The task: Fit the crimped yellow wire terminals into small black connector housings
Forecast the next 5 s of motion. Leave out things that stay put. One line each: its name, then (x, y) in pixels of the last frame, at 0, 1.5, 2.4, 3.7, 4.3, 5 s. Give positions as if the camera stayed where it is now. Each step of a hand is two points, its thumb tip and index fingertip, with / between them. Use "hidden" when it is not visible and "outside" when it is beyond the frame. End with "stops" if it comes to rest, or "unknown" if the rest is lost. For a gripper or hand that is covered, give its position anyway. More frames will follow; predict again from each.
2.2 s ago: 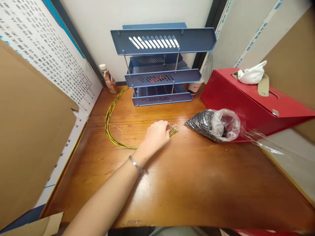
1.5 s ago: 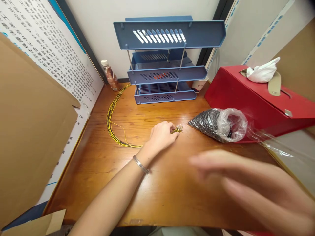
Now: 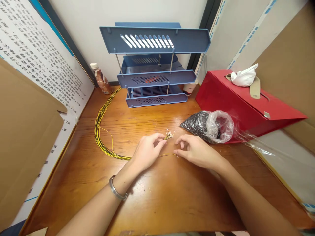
left hand: (166, 141)/(167, 140) (168, 145)/(170, 144) (168, 144)/(168, 145) (167, 145)/(168, 146) (165, 139)/(165, 141) (154, 131)/(152, 134)
right hand: (175, 151)/(176, 147) (170, 142)/(168, 141) (169, 138)/(169, 142) (165, 140)/(166, 144) (162, 147)/(163, 148) (166, 140)/(168, 146)

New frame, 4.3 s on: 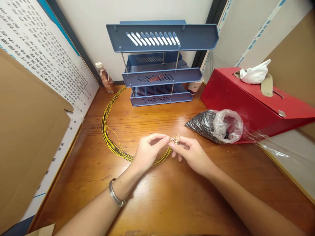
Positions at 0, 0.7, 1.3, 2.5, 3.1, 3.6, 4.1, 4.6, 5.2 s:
bundle of yellow and black wires: (107, 141) (107, 140) (113, 140) (118, 137) stops
yellow and black wire pair: hidden (121, 146) (111, 128) (175, 144) (175, 138) (132, 132) (148, 188) (146, 202) (184, 160)
left hand: (171, 139)/(171, 140) (159, 129)/(157, 133) (59, 104)/(60, 108) (167, 147)/(165, 150) (113, 117)/(111, 121) (129, 120)/(128, 123) (161, 136)/(157, 143) (167, 145)/(161, 151) (158, 134)/(157, 137)
right hand: (167, 146)/(168, 147) (171, 139)/(174, 145) (177, 140)/(179, 143) (198, 132)/(189, 130) (277, 129)/(265, 124) (210, 136)/(201, 135) (167, 169)/(162, 182) (166, 162)/(159, 171) (199, 170)/(209, 189)

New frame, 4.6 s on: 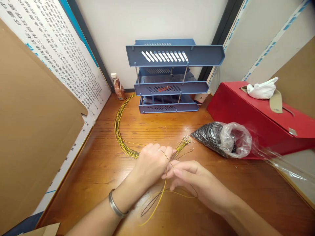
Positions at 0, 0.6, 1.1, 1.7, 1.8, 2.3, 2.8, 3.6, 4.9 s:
yellow and black wire pair: (150, 210) (189, 170) (186, 161) (158, 222) (148, 218) (139, 215) (147, 205) (90, 202) (90, 203)
left hand: (173, 153)/(166, 159) (164, 142)/(163, 145) (142, 125)/(145, 132) (139, 152)/(145, 141) (176, 220)/(187, 195) unknown
right hand: (172, 171)/(164, 179) (205, 182)/(215, 203) (213, 168)/(222, 188) (203, 137)/(196, 137) (194, 141)/(187, 144) (184, 148)/(178, 153) (217, 132)/(206, 133) (184, 150)/(183, 162) (230, 145)/(227, 146)

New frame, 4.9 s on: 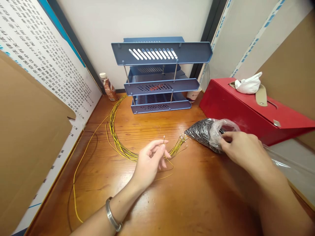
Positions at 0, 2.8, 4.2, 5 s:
yellow and black wire pair: (77, 215) (104, 205) (169, 147) (189, 129)
left hand: (167, 144)/(167, 143) (193, 197)/(179, 211) (165, 151)/(162, 163) (173, 163)/(166, 173)
right hand: (221, 140)/(219, 142) (225, 120)/(210, 130) (194, 124)/(198, 113) (201, 110)/(199, 102)

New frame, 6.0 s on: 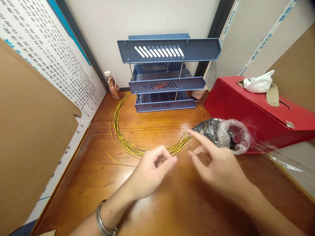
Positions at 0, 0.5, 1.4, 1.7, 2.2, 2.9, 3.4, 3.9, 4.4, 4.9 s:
yellow and black wire pair: (204, 125) (229, 124) (261, 135) (266, 139) (250, 142) (250, 142) (251, 145) stops
left hand: (177, 158)/(170, 167) (176, 158)/(168, 167) (180, 166)/(175, 173) (176, 157)/(172, 165) (182, 173)/(180, 177) (173, 152)/(175, 147) (178, 159)/(183, 161) (177, 155)/(181, 160) (171, 156)/(174, 153) (172, 157)/(176, 156)
right hand: (193, 152)/(187, 133) (201, 145)/(201, 125) (182, 161)/(172, 158) (190, 150)/(187, 147) (183, 164)/(177, 159) (191, 152)/(188, 151) (182, 160)/(180, 156) (182, 153)/(184, 158) (182, 154)/(180, 155) (181, 156)/(179, 157)

